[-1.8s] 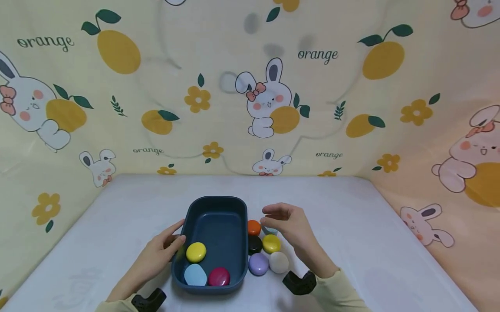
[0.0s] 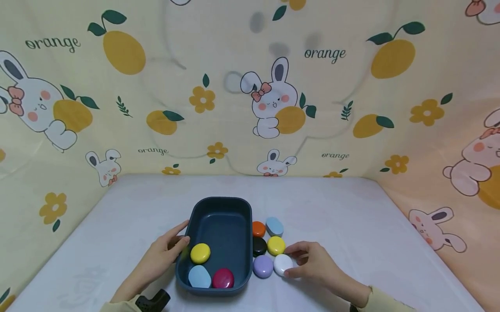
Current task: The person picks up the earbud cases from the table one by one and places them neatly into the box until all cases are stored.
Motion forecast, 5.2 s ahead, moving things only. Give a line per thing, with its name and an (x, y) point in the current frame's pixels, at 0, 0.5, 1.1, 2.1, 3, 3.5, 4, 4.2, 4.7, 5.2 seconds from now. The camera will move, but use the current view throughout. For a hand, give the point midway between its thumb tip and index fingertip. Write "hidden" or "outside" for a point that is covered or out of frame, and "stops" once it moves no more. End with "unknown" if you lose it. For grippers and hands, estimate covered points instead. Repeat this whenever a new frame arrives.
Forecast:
white round earbud case: (284, 265) (283, 266) (283, 266) (285, 264) (277, 239) (263, 228) (251, 225) (246, 224) (236, 225) (224, 236)
right hand: (289, 263) (288, 267) (287, 267) (289, 264) (282, 240) (268, 230) (255, 225) (251, 225) (240, 227) (229, 237)

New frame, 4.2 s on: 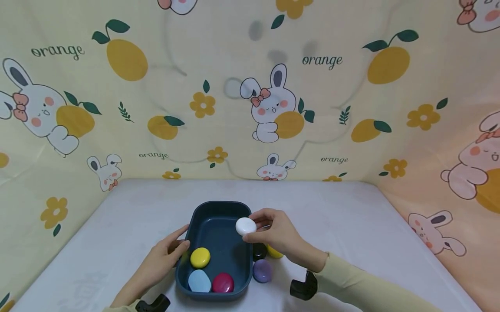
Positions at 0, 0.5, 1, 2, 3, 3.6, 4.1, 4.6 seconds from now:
white round earbud case: (245, 227) (236, 229) (223, 239) (218, 256) (235, 254) stops
right hand: (251, 228) (240, 230) (229, 240) (222, 257) (243, 224) (266, 209) (279, 207) (282, 209)

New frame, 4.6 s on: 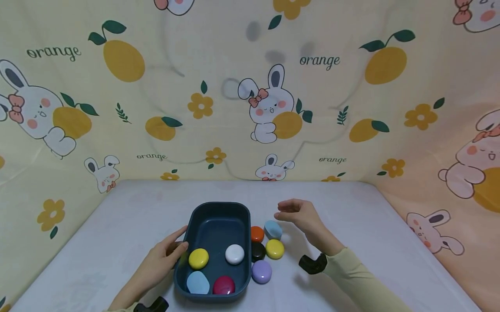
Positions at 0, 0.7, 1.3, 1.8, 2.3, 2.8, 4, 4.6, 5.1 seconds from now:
light blue oval earbud case: (273, 230) (273, 230) (273, 230) (273, 230) (273, 230) (273, 230) (273, 228) (276, 224) (276, 218)
right hand: (281, 210) (280, 213) (280, 215) (282, 217) (281, 221) (275, 225) (278, 227) (281, 223) (281, 218)

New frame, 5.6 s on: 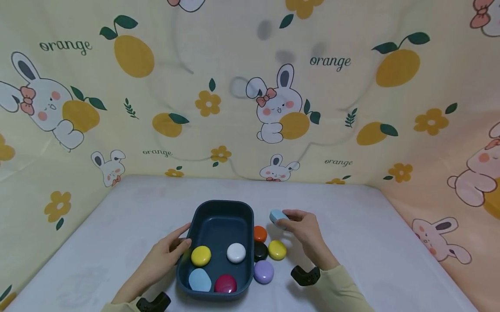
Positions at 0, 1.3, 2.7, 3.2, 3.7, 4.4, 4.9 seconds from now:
light blue oval earbud case: (279, 218) (259, 214) (234, 235) (225, 242) (222, 250) (220, 257) (221, 263)
right hand: (284, 217) (265, 213) (236, 234) (229, 242) (225, 249) (223, 258) (226, 255)

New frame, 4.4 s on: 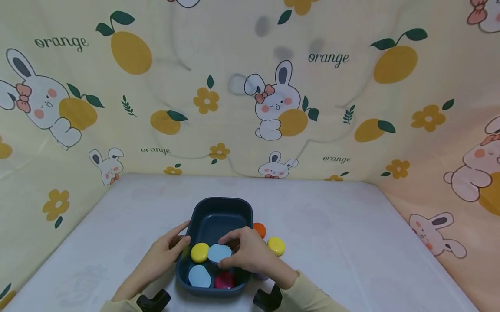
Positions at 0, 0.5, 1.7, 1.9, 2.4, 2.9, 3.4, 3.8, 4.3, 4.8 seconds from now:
right hand: (222, 255) (225, 252) (287, 237) (285, 236) (280, 236) (280, 240) (279, 242) (280, 246) stops

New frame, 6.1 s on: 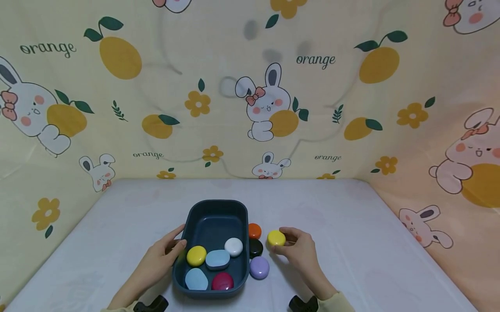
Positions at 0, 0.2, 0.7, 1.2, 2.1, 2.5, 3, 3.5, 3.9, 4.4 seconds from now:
yellow round earbud case: (276, 239) (276, 239) (280, 235) (275, 223) (246, 220) (232, 225) (217, 235) (213, 238) (214, 244) (214, 244)
right hand: (280, 240) (280, 240) (284, 235) (279, 222) (250, 219) (236, 224) (221, 234) (218, 236) (232, 222) (255, 215)

